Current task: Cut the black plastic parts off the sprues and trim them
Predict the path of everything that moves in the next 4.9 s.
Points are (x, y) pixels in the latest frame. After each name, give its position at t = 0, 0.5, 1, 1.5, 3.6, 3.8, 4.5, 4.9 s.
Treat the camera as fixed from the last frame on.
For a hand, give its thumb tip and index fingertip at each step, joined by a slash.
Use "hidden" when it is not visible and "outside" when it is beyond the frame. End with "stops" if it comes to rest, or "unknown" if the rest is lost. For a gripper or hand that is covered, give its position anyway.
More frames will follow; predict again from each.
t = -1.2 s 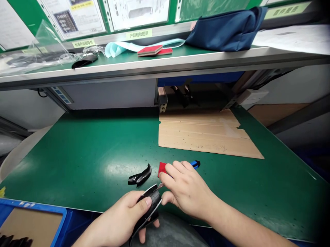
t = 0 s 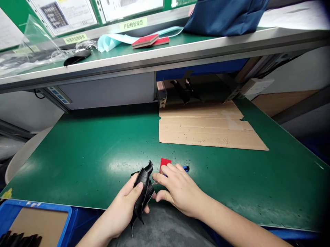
blue utility knife: (176, 174) (178, 173) (179, 176) (206, 179) hidden (307, 238) (170, 193) (161, 199)
pair of curved black plastic parts: (142, 196) (144, 195) (147, 199) (149, 196) hidden hidden hidden hidden
curved black plastic part: (136, 174) (136, 174) (136, 174) hidden hidden hidden (121, 213) (125, 202)
left hand: (143, 180)/(149, 175) (145, 183)/(152, 183) (149, 187)/(154, 185) (155, 186)/(152, 176) unknown
right hand: (154, 200)/(154, 180) (152, 194)/(161, 183) (152, 194)/(160, 188) (186, 179)/(180, 179) outside (264, 241)/(255, 207) (138, 240)/(151, 204) (142, 222)/(153, 208)

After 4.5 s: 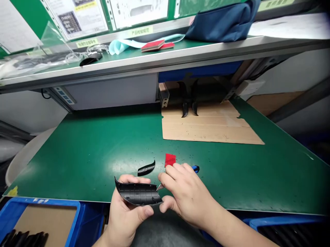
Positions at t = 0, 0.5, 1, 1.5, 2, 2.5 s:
blue utility knife: (181, 176) (173, 182) (176, 169) (179, 171) (187, 167) (182, 174)
curved black plastic part: (138, 194) (140, 186) (141, 166) (147, 166) (137, 178) (135, 184)
curved black plastic part: (146, 169) (146, 169) (146, 169) (150, 163) (150, 175) (149, 181)
left hand: (150, 209)/(135, 182) (151, 196)/(137, 177) (149, 169)/(143, 160) (153, 168)/(153, 161) (151, 178)/(149, 164) (150, 186)/(146, 169)
right hand: (158, 211)/(163, 187) (160, 198)/(166, 191) (180, 166)/(176, 179) (168, 170)/(176, 174) (171, 185)/(169, 174) (168, 188)/(176, 185)

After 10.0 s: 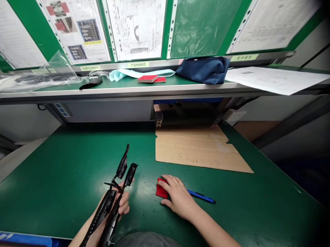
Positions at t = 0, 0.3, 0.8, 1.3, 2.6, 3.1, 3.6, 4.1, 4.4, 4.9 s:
red sanding pad: (162, 188) (153, 186) (140, 199) (151, 178) (160, 183) (158, 186) (149, 191) stops
black plastic sprue with parts: (118, 187) (119, 194) (125, 196) (126, 198) (127, 203) (130, 206) (128, 225) (136, 217) (130, 187) (117, 179)
left hand: (123, 184)/(132, 180) (126, 189)/(133, 199) (131, 194)/(135, 209) (132, 195)/(139, 201) (134, 197)/(141, 209) (136, 197)/(141, 207) (132, 200)/(122, 214) (146, 213)/(134, 215) (129, 179)/(122, 187) (113, 182)/(112, 191)
right hand: (165, 199)/(160, 183) (153, 195)/(150, 182) (143, 203)/(135, 191) (154, 184)/(148, 176) (157, 184)/(157, 178) (160, 186)/(160, 188) (158, 188)/(154, 183) (149, 198)/(147, 199) (151, 174)/(150, 171) (131, 191)/(128, 183)

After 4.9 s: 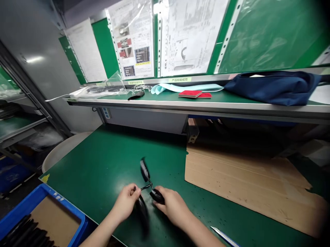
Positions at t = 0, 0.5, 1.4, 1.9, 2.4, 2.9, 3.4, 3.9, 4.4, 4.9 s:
blue utility knife: (226, 238) hidden hidden hidden hidden outside (220, 241) (219, 237) (207, 241) (217, 240)
black plastic sprue with parts: (147, 187) (140, 206) (134, 193) (78, 154) hidden hidden hidden hidden hidden hidden
pair of curved black plastic parts: hidden hidden hidden hidden (155, 214) (162, 229) outside outside outside (171, 241)
left hand: (141, 188)/(138, 196) (140, 206)/(135, 210) (136, 184)/(144, 189) (128, 173)/(129, 172) (153, 201)/(164, 204) (168, 217)/(171, 234) (180, 243)/outside outside (179, 242)/outside (177, 234)/(180, 245)
right hand: (156, 204)/(154, 195) (156, 216)/(153, 216) unknown

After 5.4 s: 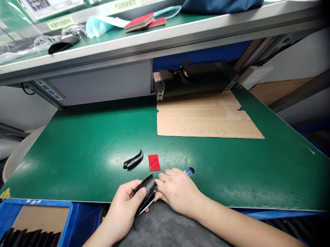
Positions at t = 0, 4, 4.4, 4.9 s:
blue utility knife: (181, 176) (197, 228) (143, 193) (124, 174)
pair of curved black plastic parts: (134, 161) (147, 169) (127, 171) (106, 178)
left hand: (150, 186)/(154, 192) (143, 172)/(150, 170) (109, 173)/(117, 162) (79, 190)/(86, 170)
right hand: (152, 193)/(162, 189) (169, 218)/(169, 203) (128, 188)/(132, 191) (98, 200)/(111, 175)

